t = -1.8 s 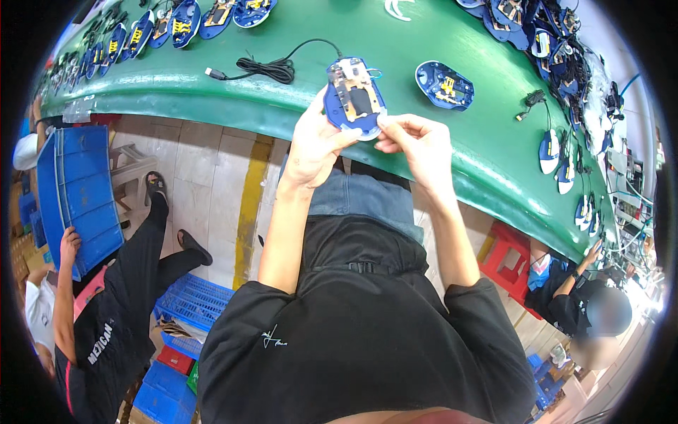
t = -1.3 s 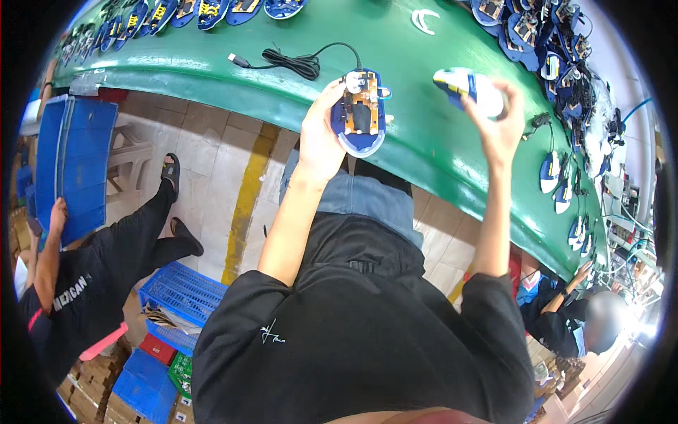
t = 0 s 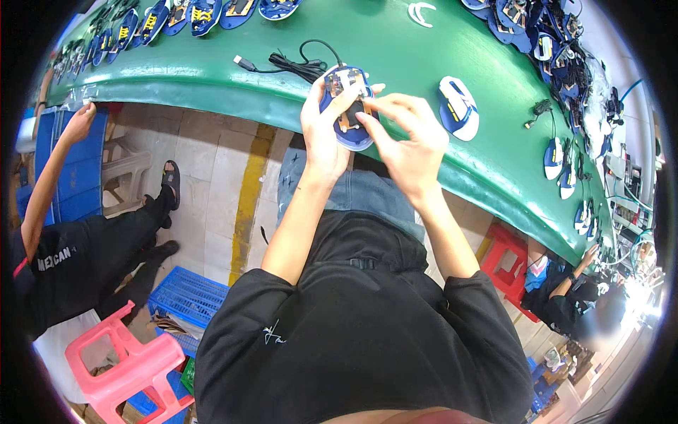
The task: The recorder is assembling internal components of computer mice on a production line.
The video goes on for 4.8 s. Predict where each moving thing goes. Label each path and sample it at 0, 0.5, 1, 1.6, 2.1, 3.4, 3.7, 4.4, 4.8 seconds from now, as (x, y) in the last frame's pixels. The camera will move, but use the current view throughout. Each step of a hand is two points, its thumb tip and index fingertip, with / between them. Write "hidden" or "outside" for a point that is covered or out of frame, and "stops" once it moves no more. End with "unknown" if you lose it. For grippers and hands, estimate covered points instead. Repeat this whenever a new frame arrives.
white and blue mouse top shell: (459, 108) (459, 108) (459, 108) (459, 108) (459, 108) (334, 73) (333, 88) (554, 137) (505, 136)
blue wired mouse base with circuit board: (350, 106) (354, 106) (351, 108) (338, 96) (322, 89) (333, 101) (338, 113) hidden hidden
curved translucent plastic strip: (356, 146) (356, 145) (352, 148) (347, 137) (334, 125) hidden hidden hidden hidden
left hand: (348, 84)/(347, 69) (354, 85)/(355, 72) (350, 85)/(359, 75) (342, 82)/(327, 59) (328, 72)/(319, 57) (326, 70)/(342, 53) (354, 95)/(349, 76) (350, 39)/(358, 39) (274, 24)/(271, 10)
right hand: (366, 119)/(374, 98) (384, 100)/(385, 87) (379, 93)/(380, 80) (353, 98)/(364, 93) (376, 109)/(378, 83) (340, 119)/(387, 73) (341, 133)/(372, 91) (572, 155)/(565, 141) (516, 122)/(534, 122)

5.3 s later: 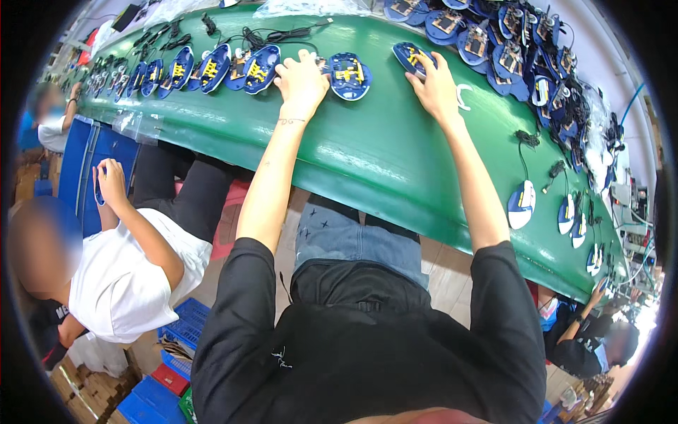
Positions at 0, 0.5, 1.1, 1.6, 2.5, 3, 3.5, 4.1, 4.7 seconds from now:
white and blue mouse top shell: (414, 59) (401, 64) (346, 2) outside hidden hidden hidden hidden hidden
white and blue mouse top shell: (349, 76) (349, 76) (349, 76) (332, 72) (366, 74) stops
blue wired mouse base with circuit board: (316, 66) (299, 110) (257, 101) (256, 107) (310, 189) (308, 189) (309, 182) (315, 172) (322, 165)
curved translucent plastic strip: (463, 90) (463, 90) (463, 90) (463, 90) (380, 114) (370, 119) (345, 197) (352, 193) (359, 188)
curved translucent plastic strip: (460, 103) (460, 103) (460, 103) (460, 103) (372, 123) (362, 151) stops
left hand: (328, 80)/(301, 58) (316, 99)/(312, 86) (309, 106)/(318, 91) (312, 105)/(322, 92) (328, 148)/(346, 142) (327, 150)/(347, 134) (334, 156)/(318, 124) (354, 186)/(320, 127) (354, 182)/(325, 135)
right hand: (409, 75)/(419, 53) (401, 73)/(415, 61) outside (361, 104)/(371, 65) (404, 125)/(402, 120) (387, 127)/(387, 121) (383, 192)/(372, 183) (372, 177)/(373, 162) (376, 170)/(376, 164)

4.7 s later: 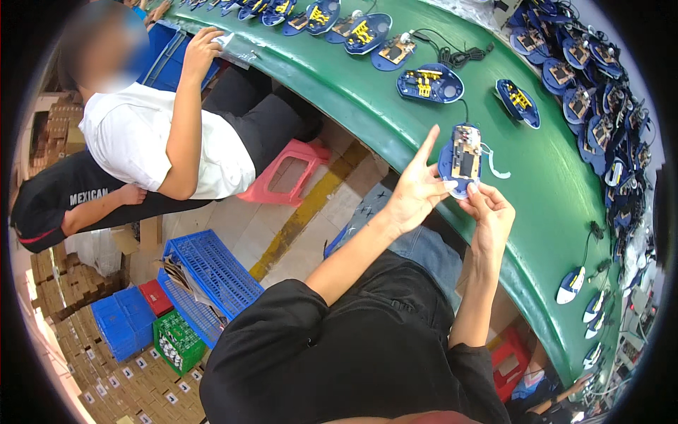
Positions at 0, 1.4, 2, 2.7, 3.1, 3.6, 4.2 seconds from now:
white and blue mouse top shell: (517, 103) (517, 103) (527, 122) (464, 141) (456, 143) (479, 158) (568, 188)
blue wired mouse base with circuit board: (463, 160) (451, 154) (448, 164) (446, 150) hidden hidden hidden
white and blue mouse top shell: (430, 84) (430, 84) (430, 84) (430, 84) (430, 84) (430, 84) (443, 94)
curved translucent plastic strip: (462, 195) hidden (444, 190) hidden hidden hidden hidden
left hand: (454, 187)/(437, 132) (464, 154)/(453, 125) (460, 153)/(450, 129) (437, 122)/(464, 124) (444, 131)/(460, 122) (449, 144)/(461, 134) (439, 116)/(440, 96)
right hand: (471, 185)/(470, 179) (454, 183)/(456, 168) (540, 122)/(534, 121) (444, 162)/(464, 132) (453, 168)/(487, 136) (463, 184)/(481, 166) (581, 194)/(576, 200)

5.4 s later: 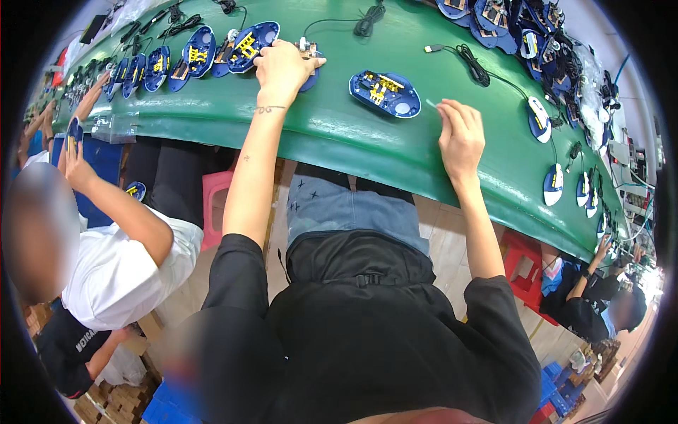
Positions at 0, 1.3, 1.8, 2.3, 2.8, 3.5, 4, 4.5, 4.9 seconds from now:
white and blue mouse top shell: (385, 93) (385, 93) (385, 93) (385, 93) (382, 93) (426, 100) (426, 100) (416, 100) (329, 95)
blue wired mouse base with circuit board: (308, 66) (332, 92) (340, 95) (340, 92) (321, 111) (335, 111) (325, 100) (331, 110) (328, 108)
curved translucent plastic strip: (431, 104) (347, 123) (349, 128) (358, 123) (335, 139) (346, 143) (343, 142) (341, 141) hidden
left hand: (318, 64)/(282, 51) (337, 119)/(308, 72) (322, 94)/(332, 89) (344, 120)/(335, 107) (293, 86)/(331, 77) (307, 89)/(339, 78) (333, 87)/(334, 77) (335, 90)/(336, 80) (298, 83)/(343, 73)
right hand: (444, 111)/(443, 103) (359, 103)/(355, 102) (358, 110)/(361, 108) (358, 118)/(361, 105) (379, 123)/(392, 79) (359, 102)/(358, 91) (339, 105)/(342, 104) (406, 95)/(417, 78) (325, 108)/(330, 77)

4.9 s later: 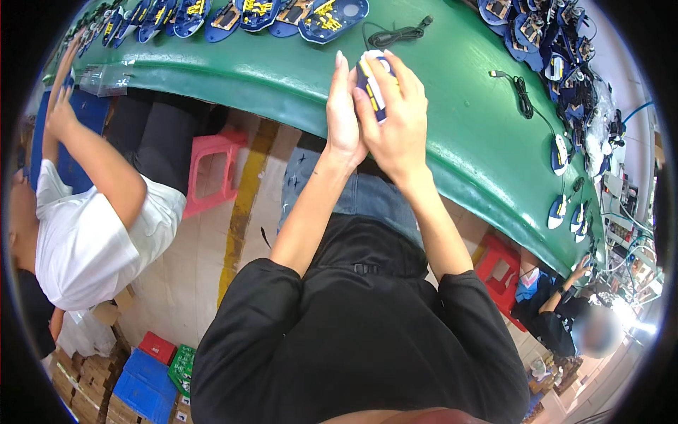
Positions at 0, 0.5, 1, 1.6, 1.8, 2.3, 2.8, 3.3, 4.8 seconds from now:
white and blue mouse top shell: (375, 83) (378, 86) (400, 102) (475, 77) (513, 134) stops
white and blue mouse top shell: (334, 18) (334, 18) (334, 18) (334, 18) (334, 18) (369, 15) (422, 31) stops
blue wired mouse base with circuit board: (292, 16) (292, 16) (292, 16) (292, 16) (292, 16) (292, 26) (347, 22) (332, 94) (299, 83)
left hand: (331, 56)/(383, 56) (361, 68)/(380, 56) (353, 85)/(372, 67) (362, 67)/(379, 67) (302, 46)/(305, 37) (310, 33)/(291, 5) (361, 31)/(353, 13) (337, 83)/(344, 66) (324, 71)/(327, 64)
right hand: (358, 92)/(371, 59) (375, 112)/(404, 85) (389, 133)/(407, 105) (481, 96)/(478, 88) (520, 142)/(523, 146) (364, 38)/(373, 25) (380, 42)/(400, 19) (365, 78)/(366, 71) outside

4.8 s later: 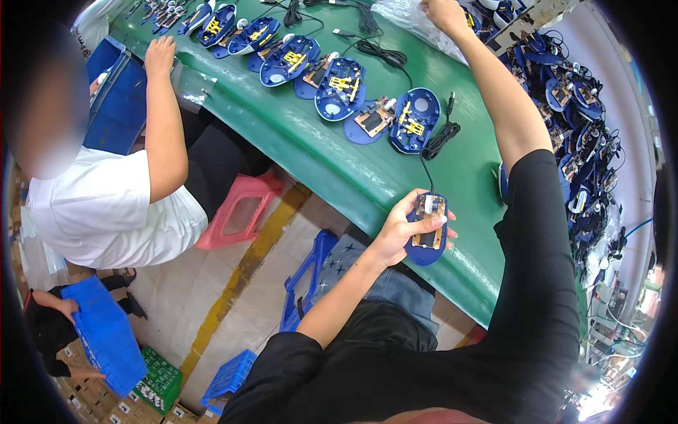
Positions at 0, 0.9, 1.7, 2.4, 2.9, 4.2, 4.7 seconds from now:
white and blue mouse top shell: (502, 182) (502, 182) (502, 182) (502, 182) (502, 182) (472, 231) (452, 216)
blue wired mouse base with circuit board: (427, 228) (431, 235) (460, 240) (467, 238) (459, 230) (448, 237) (444, 240)
curved translucent plastic strip: hidden (452, 69) (456, 250) (451, 257) (441, 250) (436, 256) (443, 250)
left hand: (443, 217)/(439, 202) (437, 219)/(439, 201) (456, 244)/(422, 183) (452, 259)/(439, 193) (439, 244)/(438, 210) (434, 189)/(460, 187) (449, 190)/(463, 187)
right hand: (426, 11)/(424, 10) (459, 73)/(465, 66) (462, 248)/(464, 244) (462, 247)/(462, 238) (458, 241)/(456, 237) (460, 230)/(481, 204) (445, 221)/(461, 188)

